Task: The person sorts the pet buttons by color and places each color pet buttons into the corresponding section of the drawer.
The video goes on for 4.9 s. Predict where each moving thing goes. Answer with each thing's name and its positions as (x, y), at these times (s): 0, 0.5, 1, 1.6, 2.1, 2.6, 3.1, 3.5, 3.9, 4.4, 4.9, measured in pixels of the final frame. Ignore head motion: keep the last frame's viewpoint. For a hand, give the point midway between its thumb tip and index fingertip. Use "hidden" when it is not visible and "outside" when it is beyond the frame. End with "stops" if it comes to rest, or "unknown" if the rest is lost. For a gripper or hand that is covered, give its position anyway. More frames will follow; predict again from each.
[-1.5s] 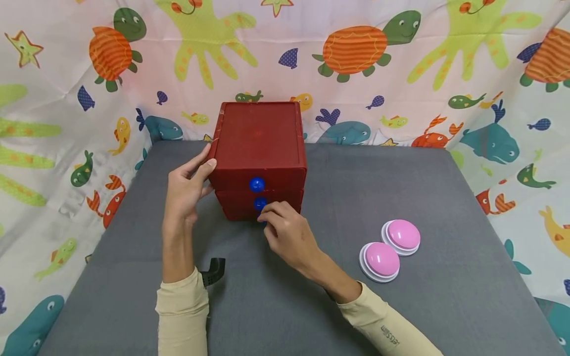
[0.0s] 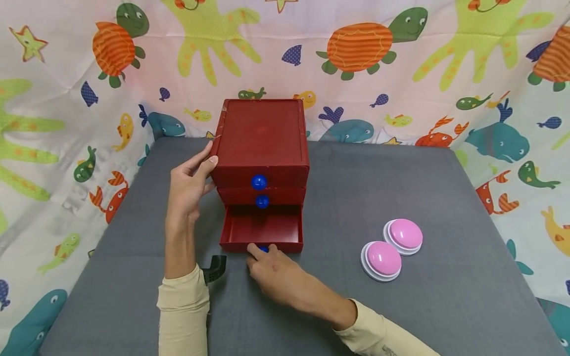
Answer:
pink pet button with white base: (382, 260) (382, 260) (382, 260) (382, 260) (380, 259) (378, 258) (375, 257) (336, 228) (287, 223) (261, 231) (245, 234)
right hand: (254, 271) (252, 276) (251, 267) (303, 239) (358, 248) (368, 255) (365, 253) (332, 228) (285, 222) (259, 232) (243, 233)

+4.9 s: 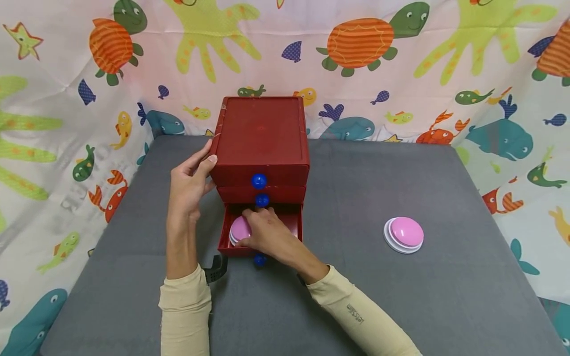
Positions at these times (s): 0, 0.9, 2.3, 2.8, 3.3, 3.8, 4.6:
pink pet button with white base: (404, 234) (404, 234) (402, 232) (401, 233) (399, 232) (360, 225) (280, 226)
right hand: (244, 232) (263, 230) (387, 228) (394, 231) (392, 229) (351, 225) (274, 227)

